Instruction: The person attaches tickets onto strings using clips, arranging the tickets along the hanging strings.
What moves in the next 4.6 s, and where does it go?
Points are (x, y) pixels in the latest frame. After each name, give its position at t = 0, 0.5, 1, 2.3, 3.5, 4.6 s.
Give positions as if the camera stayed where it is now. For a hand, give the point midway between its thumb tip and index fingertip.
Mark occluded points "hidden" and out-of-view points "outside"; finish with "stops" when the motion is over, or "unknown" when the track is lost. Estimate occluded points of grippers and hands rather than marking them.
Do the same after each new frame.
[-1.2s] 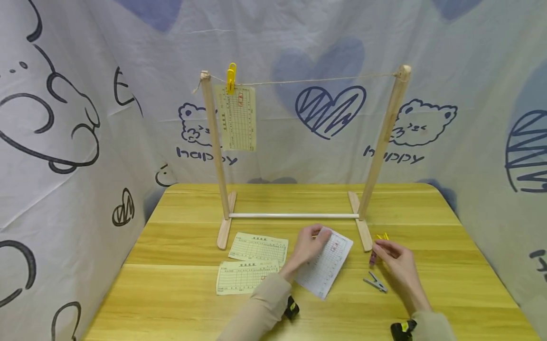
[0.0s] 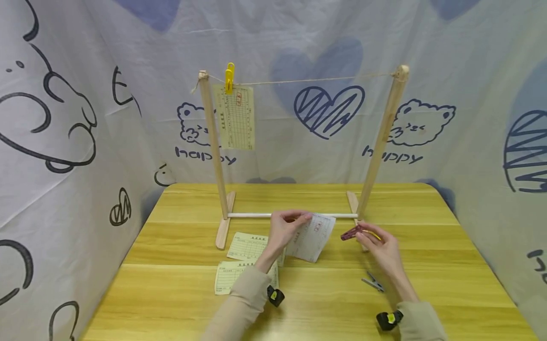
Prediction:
white paper ticket: (309, 238) (305, 229) (298, 227) (298, 198) (282, 190) (283, 164)
maroon clothespin: (350, 233) (347, 226) (341, 218) (318, 189) (304, 164) (297, 131)
left hand: (307, 212) (301, 206) (296, 203) (283, 187) (269, 168) (265, 148)
right hand: (352, 227) (348, 218) (342, 211) (319, 181) (305, 157) (297, 125)

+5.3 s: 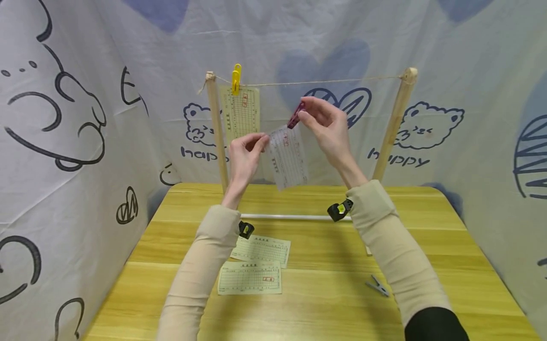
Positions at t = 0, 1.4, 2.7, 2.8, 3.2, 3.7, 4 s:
white paper ticket: (287, 157) (286, 136) (283, 124) stops
maroon clothespin: (297, 116) (288, 87) (285, 73) (285, 74) (285, 74) stops
left hand: (267, 139) (266, 110) (263, 100) stops
right hand: (297, 111) (288, 81) (284, 67) (284, 67) (283, 67) stops

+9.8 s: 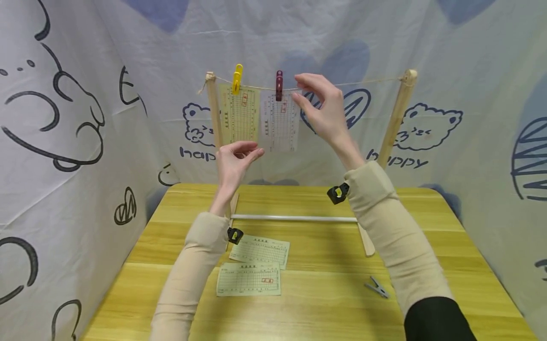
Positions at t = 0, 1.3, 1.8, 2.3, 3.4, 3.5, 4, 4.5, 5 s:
yellow paper ticket: (260, 251) (260, 251) (260, 251) (262, 251) (269, 249) stops
left hand: (260, 149) (268, 221) (268, 235) (266, 239) (274, 239) (275, 239) (279, 240) (282, 235) (283, 237)
right hand: (292, 92) (320, 169) (325, 192) (337, 210) (383, 237) (382, 238) (377, 240) stops

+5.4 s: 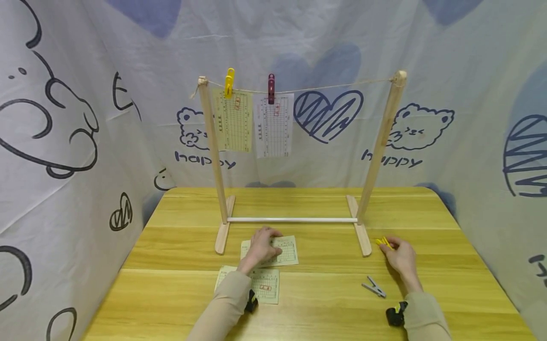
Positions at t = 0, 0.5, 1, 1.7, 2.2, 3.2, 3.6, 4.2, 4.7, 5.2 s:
yellow paper ticket: (269, 252) (270, 253) (269, 252) (271, 251) (272, 251) (279, 242) (288, 239) (299, 235) (303, 232) (305, 224)
yellow clothespin: (383, 242) (385, 239) (387, 236) (391, 233) (388, 230) (378, 227) (375, 224) (363, 217) (357, 213) (352, 203)
left hand: (281, 239) (281, 240) (280, 239) (282, 237) (282, 232) (283, 219) (286, 216) (291, 214) (293, 210) (293, 205)
right hand: (377, 239) (381, 238) (382, 231) (385, 230) (382, 225) (374, 217) (369, 212) (358, 207) (350, 201) (349, 188)

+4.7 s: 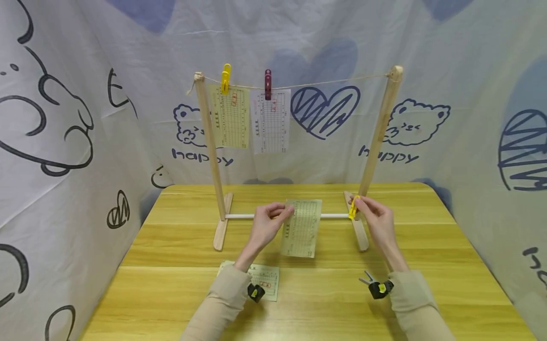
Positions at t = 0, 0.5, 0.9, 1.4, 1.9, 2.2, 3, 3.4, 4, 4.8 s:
yellow paper ticket: (301, 228) (302, 220) (304, 215) (306, 205) (306, 196) (307, 191) (309, 170) (311, 157) (318, 140) (318, 129)
yellow clothespin: (354, 208) (349, 199) (342, 184) (336, 167) (330, 153) (329, 144) (326, 122) (325, 107) (327, 84) (319, 72)
left hand: (291, 207) (291, 201) (292, 195) (293, 186) (293, 178) (293, 171) (292, 149) (295, 136) (300, 120) (300, 109)
right hand: (347, 197) (346, 184) (340, 175) (333, 159) (329, 146) (327, 138) (324, 116) (322, 100) (322, 78) (314, 64)

